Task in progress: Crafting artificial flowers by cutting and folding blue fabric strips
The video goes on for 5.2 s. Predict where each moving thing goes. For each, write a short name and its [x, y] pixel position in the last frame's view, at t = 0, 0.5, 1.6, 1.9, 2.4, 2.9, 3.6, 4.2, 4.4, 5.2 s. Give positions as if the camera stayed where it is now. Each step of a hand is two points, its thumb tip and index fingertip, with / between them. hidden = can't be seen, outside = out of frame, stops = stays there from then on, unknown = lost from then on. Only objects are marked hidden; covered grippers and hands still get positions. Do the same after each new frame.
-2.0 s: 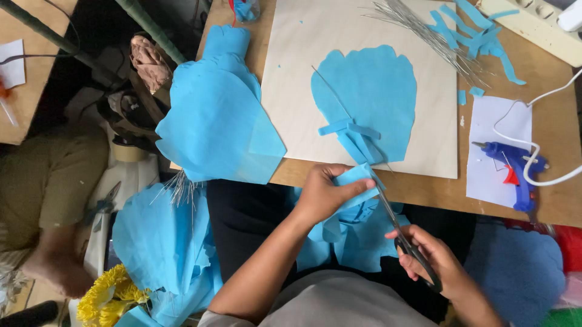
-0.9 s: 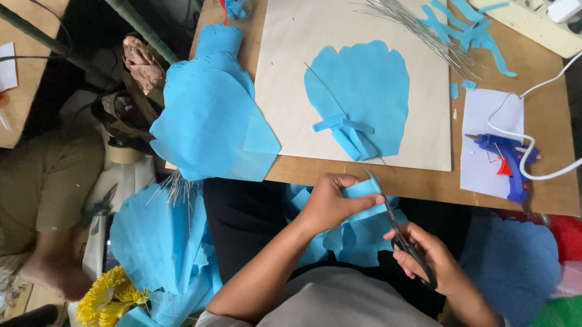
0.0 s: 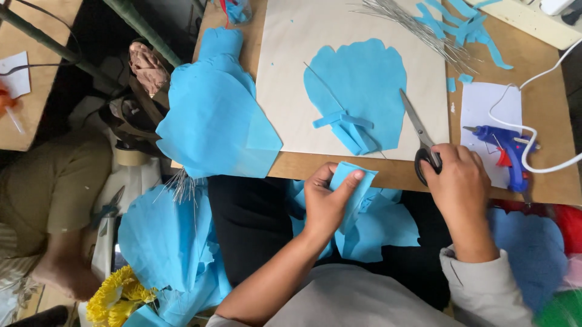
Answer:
folded blue fabric piece: [353, 189] [358, 194] [351, 177] [327, 165] [325, 164] [324, 166] [326, 171] [346, 193] [355, 194] [361, 200]
left hand: [360, 176]/[353, 179] [376, 177]/[360, 185] [350, 151]/[337, 166] [287, 123]/[283, 142] [285, 124]/[282, 143] [293, 122]/[286, 142] [301, 126]/[294, 140] [348, 160]/[334, 171] [364, 176]/[348, 180] [366, 187]/[353, 194]
right hand: [427, 165]/[436, 151] [378, 180]/[380, 171] [340, 206]/[352, 176] [364, 201]/[370, 193] [366, 198]/[370, 195] [363, 204]/[360, 199] [359, 224]/[350, 212] [354, 239]/[356, 233] [364, 199]/[358, 197] [360, 194]/[374, 186]

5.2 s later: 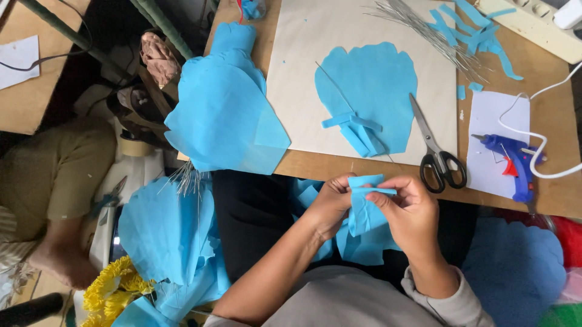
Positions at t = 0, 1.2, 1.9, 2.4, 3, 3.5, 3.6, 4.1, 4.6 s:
folded blue fabric piece: [368, 202] [381, 204] [387, 208] [385, 202] [390, 199] [394, 200] [394, 199] [397, 198] [398, 201]
left hand: [375, 189]/[361, 195] [372, 190]/[375, 186] [382, 196]/[383, 191] [373, 201]/[379, 194] [383, 200]/[376, 193] [382, 199]/[374, 191] [381, 197]/[371, 190] [383, 196]/[375, 185] [372, 193]/[361, 185]
right hand: [367, 196]/[381, 189] [379, 194]/[393, 191] [382, 192]/[398, 192] [379, 199]/[386, 183] [419, 197]/[428, 198] [425, 199]/[430, 197] [423, 197]/[429, 196] [426, 198]/[434, 197] [428, 196]/[437, 197]

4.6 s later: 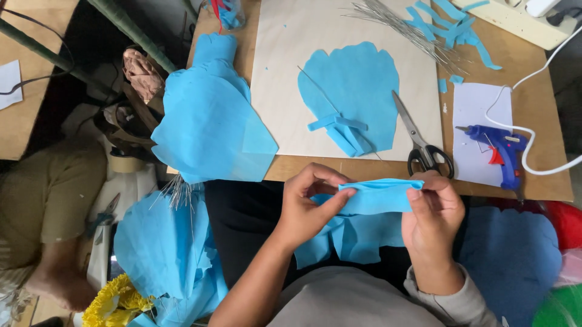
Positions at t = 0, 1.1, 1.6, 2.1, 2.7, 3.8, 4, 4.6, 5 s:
folded blue fabric piece: [379, 196] [378, 195] [369, 192] [368, 199] [380, 191] [381, 197] [380, 193] [369, 178] [361, 159]
left hand: [353, 191]/[342, 183] [374, 191]/[370, 186] [360, 178]/[352, 197] [361, 180]/[357, 184] [379, 199]/[375, 187] [376, 200]/[374, 195] [376, 197]/[374, 194] [365, 179]/[364, 170] [347, 152]/[355, 151]
right hand: [408, 190]/[417, 190] [400, 190]/[406, 182] [391, 194]/[391, 190] [376, 205]/[376, 201] [380, 189]/[378, 188] [385, 195]/[401, 189] [378, 191]/[393, 177] [379, 182]/[386, 176] [372, 170]/[380, 170]

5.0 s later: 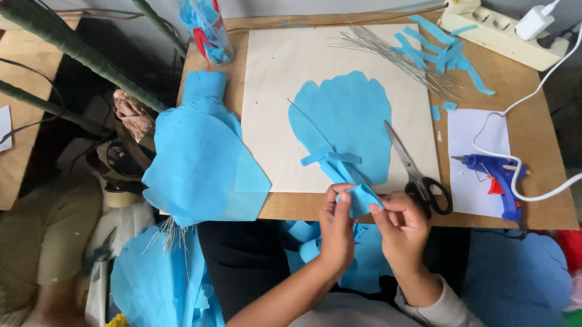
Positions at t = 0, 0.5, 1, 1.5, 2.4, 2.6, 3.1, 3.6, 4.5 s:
black-handled scissors: [415, 173] [415, 173] [416, 169] [418, 182] [371, 231] [371, 231] [369, 230] [370, 230] [375, 230]
folded blue fabric piece: [361, 200] [365, 199] [341, 179] [333, 172] [339, 178] [340, 178] [339, 178] [341, 181] [351, 191]
left hand: [346, 195]/[354, 192] [375, 195]/[363, 200] [339, 174]/[335, 180] [332, 166]/[328, 172] [341, 172]/[334, 183] [343, 173]/[334, 183] [338, 171]/[331, 183] [343, 175]/[338, 184] [352, 184]/[349, 189]
right hand: [373, 210]/[381, 210] [375, 194]/[374, 193] [414, 187]/[425, 168] [422, 210]/[422, 181] [365, 255]/[359, 234] [366, 254]/[360, 233] [364, 255]/[358, 236] [366, 258]/[360, 235] [367, 254]/[363, 237]

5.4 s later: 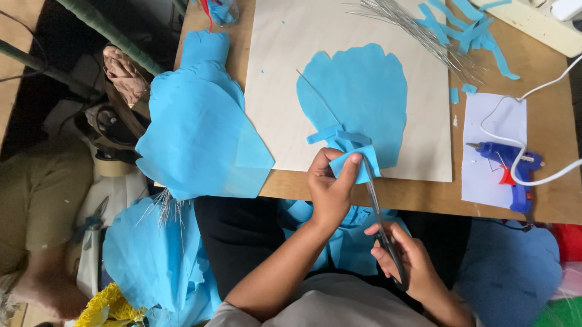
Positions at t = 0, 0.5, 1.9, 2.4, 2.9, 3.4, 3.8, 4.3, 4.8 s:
black-handled scissors: [379, 220] [382, 220] [393, 208] [385, 196] [417, 164] [416, 163] [369, 217] stops
folded blue fabric piece: [356, 165] [359, 172] [377, 187] [367, 182] [367, 183] [362, 181] [344, 161] stops
cut blue fabric strip: hidden hidden hidden [392, 178] [413, 153] stops
left hand: [356, 159]/[350, 165] [362, 165]/[356, 169] [384, 181]/[378, 186] [376, 173]/[372, 178] [383, 174]/[370, 181] [365, 170]/[357, 179] [341, 155]/[331, 159] [346, 157]/[336, 161] [348, 156]/[339, 162]
right hand: [372, 252]/[369, 233] [375, 249]/[370, 231] [381, 231]/[375, 209] [376, 221]/[376, 195] [380, 192]/[398, 166] [375, 188]/[392, 164] [366, 243]/[356, 219] [359, 246]/[356, 227] [357, 242]/[357, 225]

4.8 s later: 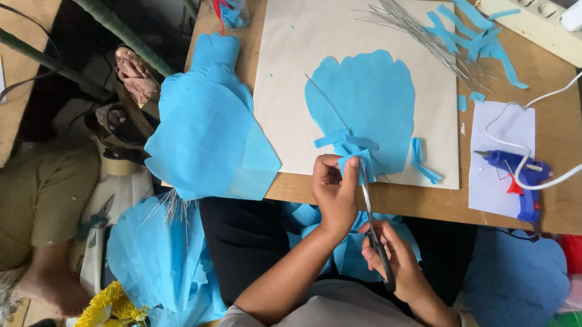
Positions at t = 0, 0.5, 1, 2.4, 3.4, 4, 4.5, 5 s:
black-handled scissors: [371, 223] [369, 223] [371, 221] [378, 219] [389, 204] [400, 187] [412, 183] [462, 198]
folded blue fabric piece: [356, 167] [353, 167] [358, 170] [367, 178] [380, 185] [378, 176] [385, 207] [393, 195]
cut blue fabric strip: hidden hidden hidden hidden [397, 185] [394, 143] stops
left hand: [356, 162]/[346, 167] [351, 161]/[344, 164] [356, 164]/[348, 169] [368, 170]/[360, 177] [382, 179]/[375, 183] [385, 165]/[378, 174] [391, 224]/[393, 195] [398, 208]/[388, 202]
right hand: [362, 248]/[362, 231] [361, 250]/[359, 232] [364, 248]/[361, 229] [370, 243]/[367, 224] [378, 230]/[378, 201] [384, 210]/[388, 195] [396, 214]/[403, 181] [408, 203]/[437, 188]

